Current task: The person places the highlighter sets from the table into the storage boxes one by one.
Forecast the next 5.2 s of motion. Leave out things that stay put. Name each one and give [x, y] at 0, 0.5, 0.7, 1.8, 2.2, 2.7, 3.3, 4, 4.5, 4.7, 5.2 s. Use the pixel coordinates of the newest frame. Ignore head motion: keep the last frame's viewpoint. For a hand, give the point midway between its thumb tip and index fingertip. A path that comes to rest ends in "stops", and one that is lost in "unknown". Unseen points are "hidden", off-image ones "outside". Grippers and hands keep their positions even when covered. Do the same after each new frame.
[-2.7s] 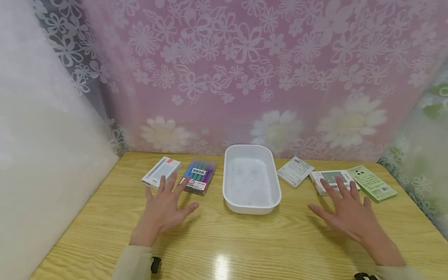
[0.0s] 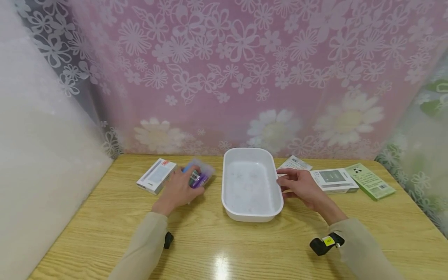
clear pack of colored highlighters: [196, 176] [200, 173] [205, 173] [237, 176] [242, 181] [249, 185] [253, 193] [253, 196] [252, 197] [252, 197] [248, 196]
left hand: [207, 179] [210, 178] [214, 177] [245, 183] [253, 188] [261, 192] [262, 199] [261, 203] [262, 202] [263, 196] [258, 185]

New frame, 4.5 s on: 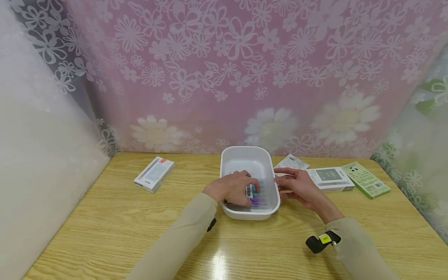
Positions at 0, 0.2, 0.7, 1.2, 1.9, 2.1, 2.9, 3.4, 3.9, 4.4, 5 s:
white box with red sticker: [154, 173] [154, 173] [154, 173] [154, 173] [154, 173] [154, 173] [154, 173] [154, 173] [156, 172] [159, 176] [166, 171]
left hand: [259, 198] [260, 192] [256, 181] [241, 180] [217, 176] [211, 175] [188, 170] [179, 166] [174, 168] [174, 170] [181, 169]

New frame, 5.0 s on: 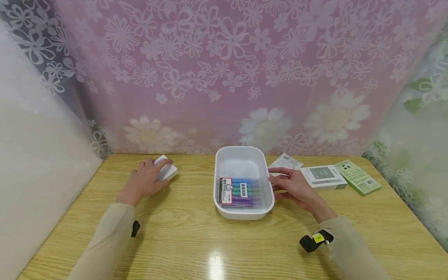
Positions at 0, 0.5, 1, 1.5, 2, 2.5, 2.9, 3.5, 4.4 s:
white box with red sticker: [159, 172] [171, 172] [185, 169] [196, 169] [208, 171] [218, 170] [227, 168] [238, 170] [243, 183]
left hand: [175, 171] [187, 172] [201, 172] [212, 174] [222, 176] [232, 175] [241, 174] [252, 176] [257, 187]

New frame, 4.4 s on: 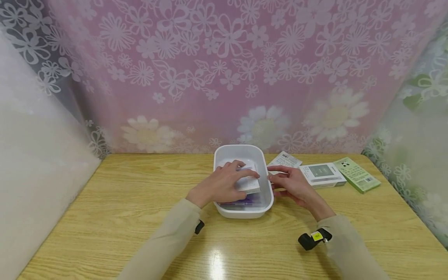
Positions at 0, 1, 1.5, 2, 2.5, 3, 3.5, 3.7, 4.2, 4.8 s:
left hand: [256, 185] [248, 178] [222, 169] stops
right hand: [272, 171] [272, 171] [272, 171] [272, 171] [272, 172] [271, 173] [272, 174] [274, 175] [286, 175] [301, 175]

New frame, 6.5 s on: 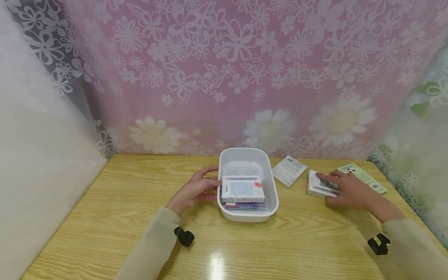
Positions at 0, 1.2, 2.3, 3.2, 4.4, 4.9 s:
white box with dark gray picture: [328, 185] [310, 171] [280, 156] [253, 159] [244, 166] [244, 167]
right hand: [324, 186] [312, 174] [281, 162] [256, 163] [246, 170] [248, 172]

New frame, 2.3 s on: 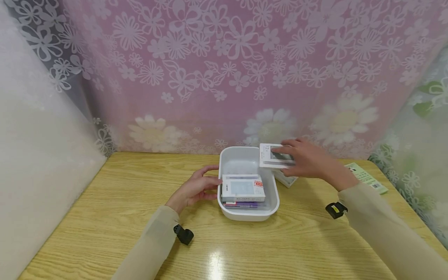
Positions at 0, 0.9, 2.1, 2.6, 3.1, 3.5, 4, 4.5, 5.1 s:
white box with dark gray picture: [281, 156] [254, 158] [244, 165] stops
small white pack with printed text: [287, 177] [287, 177] [287, 177] [287, 177] [287, 177] [287, 177] [287, 177] [291, 171] [299, 179]
right hand: [282, 161] [257, 162] [247, 169] [249, 171] [261, 156] [280, 156] [292, 168] [293, 172] [300, 181]

